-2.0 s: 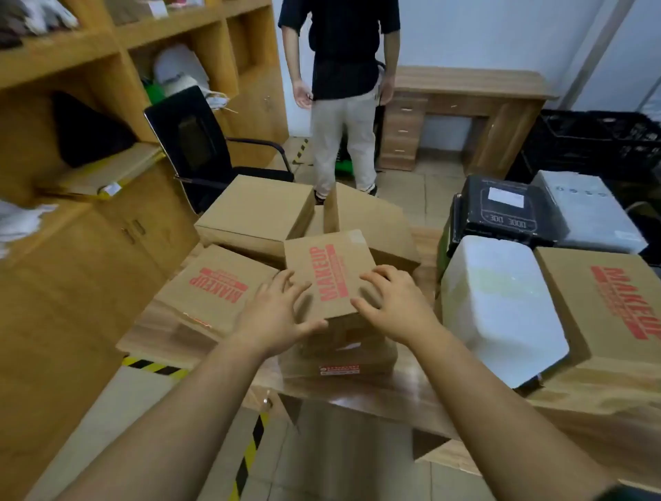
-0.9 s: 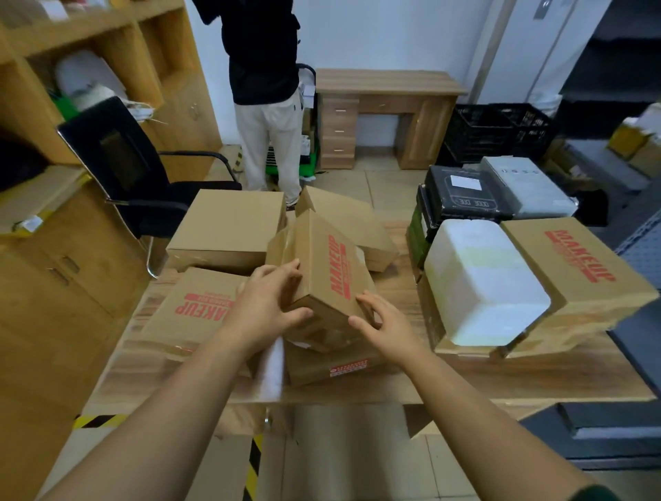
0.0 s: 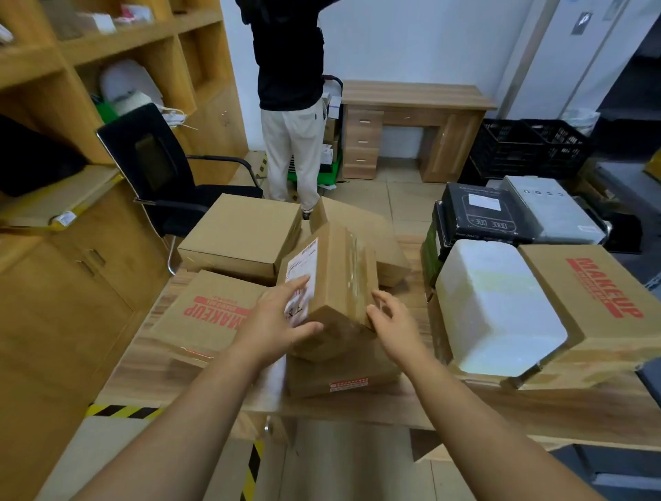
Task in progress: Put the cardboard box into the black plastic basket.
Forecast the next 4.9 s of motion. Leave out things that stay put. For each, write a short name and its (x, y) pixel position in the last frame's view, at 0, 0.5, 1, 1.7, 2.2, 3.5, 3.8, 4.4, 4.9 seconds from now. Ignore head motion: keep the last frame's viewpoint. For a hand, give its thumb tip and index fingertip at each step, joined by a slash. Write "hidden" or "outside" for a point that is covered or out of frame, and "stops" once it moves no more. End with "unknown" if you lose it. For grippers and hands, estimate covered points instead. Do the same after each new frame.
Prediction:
small MAKEUP cardboard box with shipping label: (328, 289) (348, 292) (330, 291) (330, 200) (316, 147) (118, 171) outside hidden hidden
left hand: (321, 322)/(306, 272) (320, 325)/(303, 295) (309, 331)/(285, 287) (311, 272)/(270, 205) (285, 248)/(230, 158) (146, 273)/(11, 216) unknown
right hand: (368, 302)/(372, 287) (369, 318)/(383, 288) (345, 335)/(366, 279) (343, 278)/(383, 203) (330, 255)/(407, 158) (179, 252)/(178, 159) outside unknown

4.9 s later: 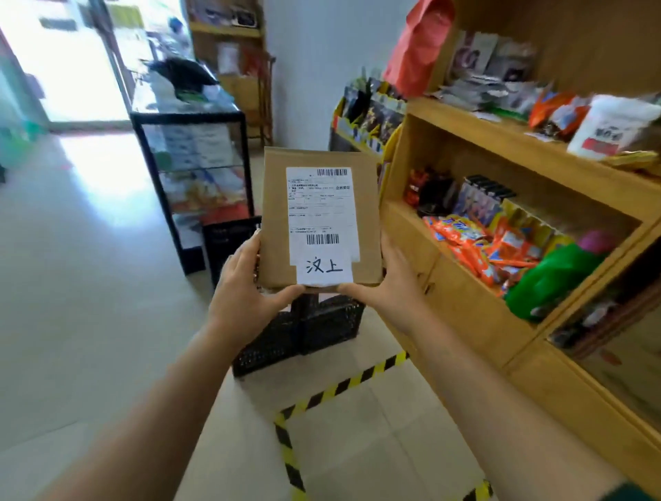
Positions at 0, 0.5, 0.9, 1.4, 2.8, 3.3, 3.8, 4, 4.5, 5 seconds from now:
small MAKEUP cardboard box with shipping label: (320, 219) (382, 190) (417, 191) (281, 194) (270, 167) (230, 147) (221, 148) (228, 147) (240, 136) (238, 143)
left hand: (304, 287)/(261, 227) (366, 257)/(328, 203) (402, 255)/(368, 199) (268, 262)/(223, 209) (252, 183)/(221, 158) (209, 155)/(193, 144) (197, 134)/(175, 115) (205, 132)/(190, 122) (216, 137)/(198, 131) (233, 168)/(208, 151)
right hand: (335, 283)/(363, 219) (402, 246)/(419, 183) (435, 247)/(452, 188) (305, 251)/(326, 187) (289, 201)/(301, 162) (246, 176)/(259, 144) (241, 176)/(250, 141) (251, 172)/(256, 139) (272, 144)/(279, 141) (259, 146)/(261, 140)

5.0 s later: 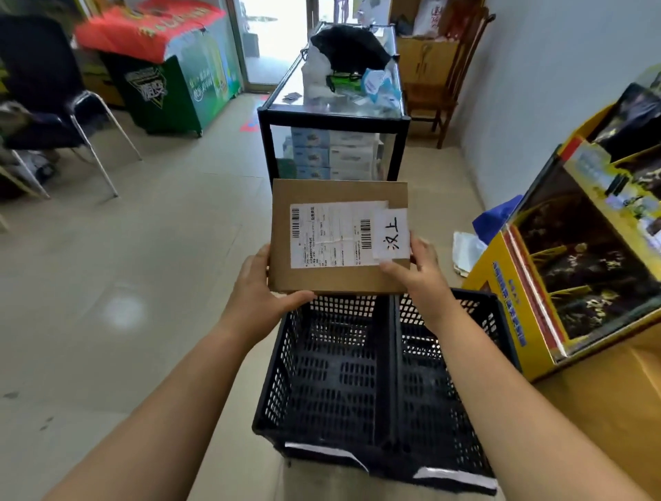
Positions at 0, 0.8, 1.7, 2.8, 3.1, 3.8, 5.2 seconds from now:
small MAKEUP cardboard box with shipping label: (340, 237) (333, 342) (332, 389) (328, 409) (328, 409) (328, 406) outside
left hand: (311, 293)/(280, 241) (301, 380)/(288, 331) (307, 414)/(298, 379) (307, 417)/(305, 380) (308, 417)/(305, 381) (308, 401)/(302, 379) outside
right hand: (377, 261)/(392, 228) (349, 380)/(377, 338) (339, 415)/(362, 380) (340, 420)/(351, 385) (341, 418)/(352, 386) (338, 415)/(353, 385) outside

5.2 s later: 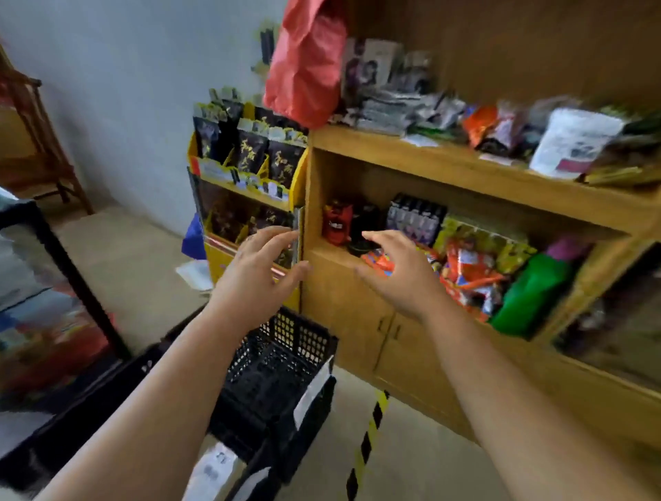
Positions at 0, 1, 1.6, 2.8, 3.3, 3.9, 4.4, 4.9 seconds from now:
left hand: (307, 261)/(298, 232) outside unknown

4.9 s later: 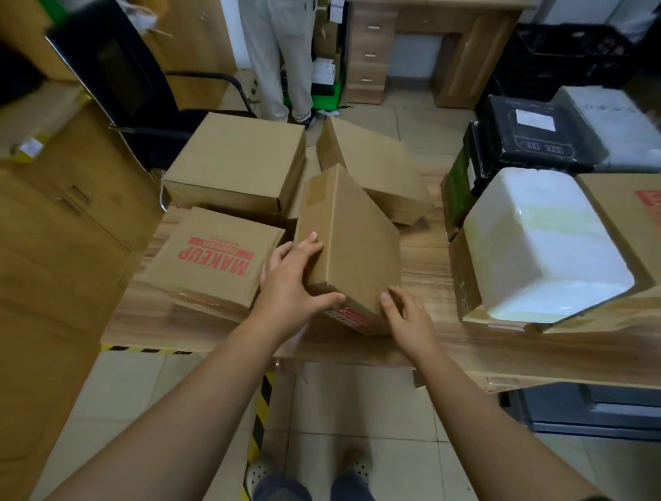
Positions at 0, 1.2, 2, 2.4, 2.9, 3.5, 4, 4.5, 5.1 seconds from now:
square flat cardboard box with shipping label and corner note: (349, 253) (372, 262) (349, 273) (359, 254) (380, 33) outside outside outside outside
left hand: (342, 295)/(319, 236) (359, 312)/(339, 277) (322, 326)/(288, 276) (328, 318)/(294, 260) (312, 189)/(231, 80) (233, 89)/outside (177, 110)/outside (170, 90)/outside outside
right hand: (382, 296)/(389, 288) (411, 277)/(432, 254) (382, 329)/(395, 286) (393, 322)/(415, 272) (424, 191)/(526, 70) (373, 106)/outside (298, 124)/outside (286, 92)/outside (3, 178)/outside

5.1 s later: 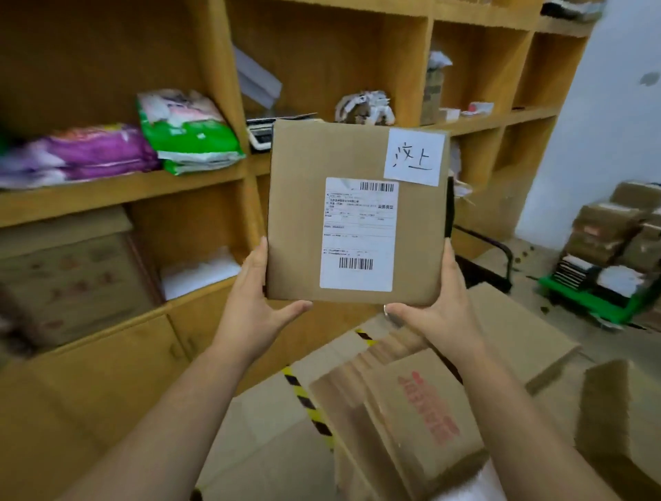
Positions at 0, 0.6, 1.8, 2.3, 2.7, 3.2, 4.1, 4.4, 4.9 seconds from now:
square flat cardboard box with shipping label and corner note: (357, 213) outside outside hidden hidden hidden hidden hidden hidden
left hand: (311, 301)/(261, 232) outside unknown
right hand: (386, 306)/(444, 233) (80, 303)/(128, 214) outside unknown

